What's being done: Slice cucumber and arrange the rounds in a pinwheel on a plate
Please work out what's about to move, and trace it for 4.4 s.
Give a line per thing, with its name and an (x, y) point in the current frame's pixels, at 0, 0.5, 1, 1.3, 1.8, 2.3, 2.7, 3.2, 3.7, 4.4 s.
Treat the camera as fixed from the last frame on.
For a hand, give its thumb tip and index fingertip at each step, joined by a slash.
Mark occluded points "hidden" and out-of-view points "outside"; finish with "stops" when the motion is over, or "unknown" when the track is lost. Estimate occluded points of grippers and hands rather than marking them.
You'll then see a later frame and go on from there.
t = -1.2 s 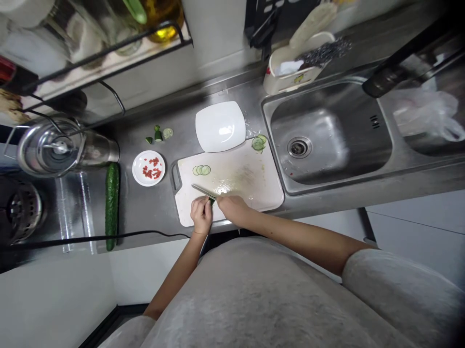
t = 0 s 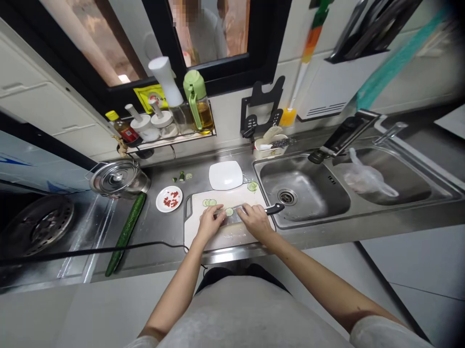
kitchen knife with black handle: (246, 212) (252, 225) (262, 224) (260, 219) (239, 228) (232, 230) (228, 234) (226, 234) (223, 234) (221, 232)
short dark green cucumber piece: (215, 217) (215, 217) (215, 217) (215, 217) (209, 224) (212, 219) (210, 220) (209, 219) stops
thin cucumber round: (229, 212) (220, 210) (215, 203) stops
left hand: (223, 212)/(223, 207) (217, 210)/(217, 209) (212, 203)/(212, 202) (207, 204)/(207, 201) (216, 228)/(214, 223) (211, 228)/(211, 224) (210, 230)/(212, 227) (209, 229)/(211, 229) stops
right hand: (243, 214)/(237, 209) (257, 226)/(250, 221) (266, 227)/(261, 220) (259, 219)/(258, 224) (238, 228)/(241, 235) (237, 235)/(236, 234) (239, 241)/(234, 241) (235, 246)/(232, 241) (233, 241)/(229, 238) (231, 240)/(227, 238)

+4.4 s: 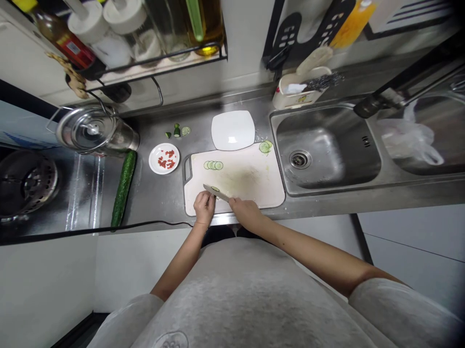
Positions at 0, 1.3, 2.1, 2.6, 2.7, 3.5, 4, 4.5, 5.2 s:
kitchen knife with black handle: (227, 198) hidden (218, 191) (225, 189) (228, 187) (265, 192) (268, 192) (264, 191) (233, 201)
thin cucumber round: hidden hidden hidden hidden hidden (236, 183) (222, 166) stops
left hand: (211, 195)/(214, 198) (211, 194)/(213, 195) (210, 194)/(213, 193) (208, 193)/(211, 188) (204, 193)/(206, 187) (233, 183)/(233, 182) (219, 166)/(222, 165) (200, 183)/(201, 180) (212, 195)/(214, 191)

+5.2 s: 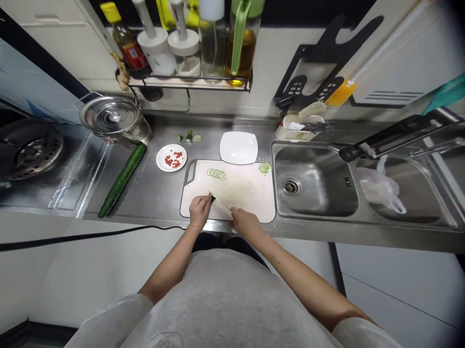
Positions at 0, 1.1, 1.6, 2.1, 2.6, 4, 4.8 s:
kitchen knife with black handle: (228, 209) (224, 205) (221, 202) (220, 200) (218, 198) (248, 198) (259, 210)
thin cucumber round: hidden hidden hidden hidden hidden (232, 192) (227, 177)
left hand: (210, 199)/(212, 196) (209, 199)/(211, 200) (208, 199)/(210, 199) (208, 198)/(210, 199) (207, 198)/(210, 198) (211, 184)/(211, 180) (223, 176)/(225, 176)
right hand: (234, 215)/(233, 214) (233, 213)/(229, 214) (230, 211)/(226, 210) (227, 208)/(224, 208) (225, 205)/(222, 206) (251, 198)/(244, 192) (264, 212)/(256, 202)

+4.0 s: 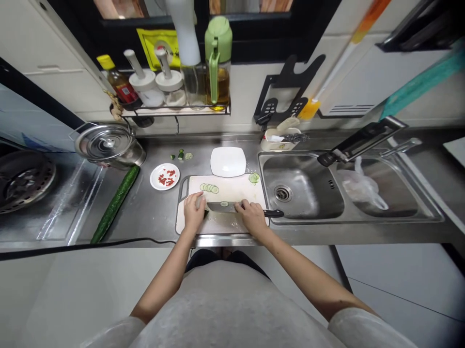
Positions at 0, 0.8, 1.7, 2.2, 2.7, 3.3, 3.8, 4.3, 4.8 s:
kitchen knife with black handle: (240, 209) (252, 219) (238, 213) (222, 217) (220, 219) (218, 218) (216, 217) (213, 215) (213, 213)
thin cucumber round: (225, 204) (218, 190) stops
left hand: (203, 199)/(203, 194) (215, 190)/(217, 189) (199, 211)/(201, 207) (203, 213)/(204, 210) (202, 213)/(204, 211) stops
right hand: (242, 209)/(236, 203) (256, 221)/(248, 212) (237, 214)/(238, 217) (229, 223)/(227, 223) (230, 224)/(226, 224) (228, 228)/(224, 224) (226, 224)/(223, 224) (223, 222)/(220, 223) (220, 221)/(218, 221)

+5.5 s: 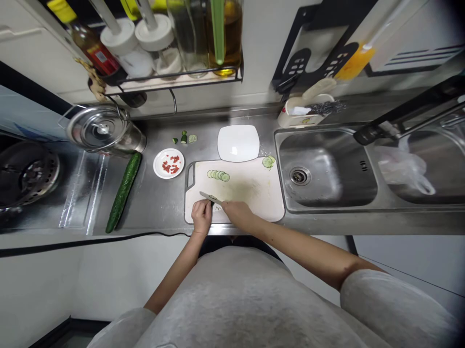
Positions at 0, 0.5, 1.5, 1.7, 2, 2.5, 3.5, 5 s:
kitchen knife with black handle: (220, 202) (218, 200) (217, 201) (234, 199) (254, 198) (256, 203) (261, 213) (233, 220)
short dark green cucumber piece: (211, 203) (211, 202) (210, 204) (211, 204) (191, 185) (191, 180) stops
left hand: (209, 203)/(211, 202) (208, 203)/(210, 201) (209, 203)/(211, 200) (214, 202)/(212, 196) (195, 183)/(191, 180) (195, 177)/(187, 172) (215, 199)/(220, 198) (212, 202)/(215, 200)
right hand: (229, 208)/(226, 210) (226, 205)/(223, 207) (228, 206)/(225, 205) (242, 205)/(237, 202) (262, 206)/(255, 203) unknown

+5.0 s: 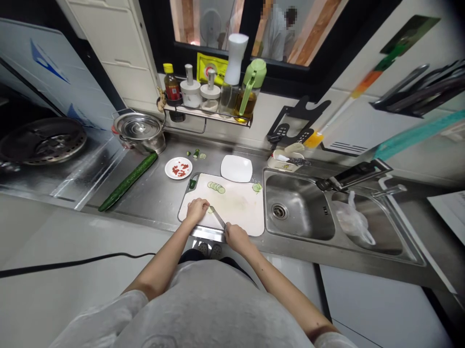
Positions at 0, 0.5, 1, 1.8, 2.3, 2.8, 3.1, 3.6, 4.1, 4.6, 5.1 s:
kitchen knife with black handle: (222, 223) (222, 223) (221, 223) (220, 223) (227, 229) (243, 228) (245, 225) (249, 225) (248, 224) (228, 222) (224, 220)
thin cucumber round: (222, 190) (222, 190) (222, 190) (222, 190) (222, 190) (222, 190) (222, 190) (223, 190) (219, 203) (211, 206) (211, 207)
thin cucumber round: (210, 210) (210, 210) (211, 209) (210, 209) (211, 210) (197, 206) (199, 202) (196, 205) hidden hidden hidden
left hand: (207, 205)/(209, 205) (206, 206)/(209, 206) (207, 206)/(209, 206) (207, 207)/(209, 206) (207, 207)/(210, 207) (192, 204)/(195, 203) (200, 200)/(202, 197) (223, 190)/(225, 189) (216, 200)/(217, 199) (208, 203)/(210, 202) (208, 203)/(210, 203)
right hand: (229, 231)/(227, 230) (228, 232)/(226, 230) (230, 235)/(225, 231) (229, 234)/(224, 230) (234, 237)/(230, 235) (245, 230)/(243, 230) (246, 228)/(245, 227) (251, 228)/(250, 225) (250, 229)/(249, 226) (233, 230)/(232, 227) (229, 226)/(227, 224)

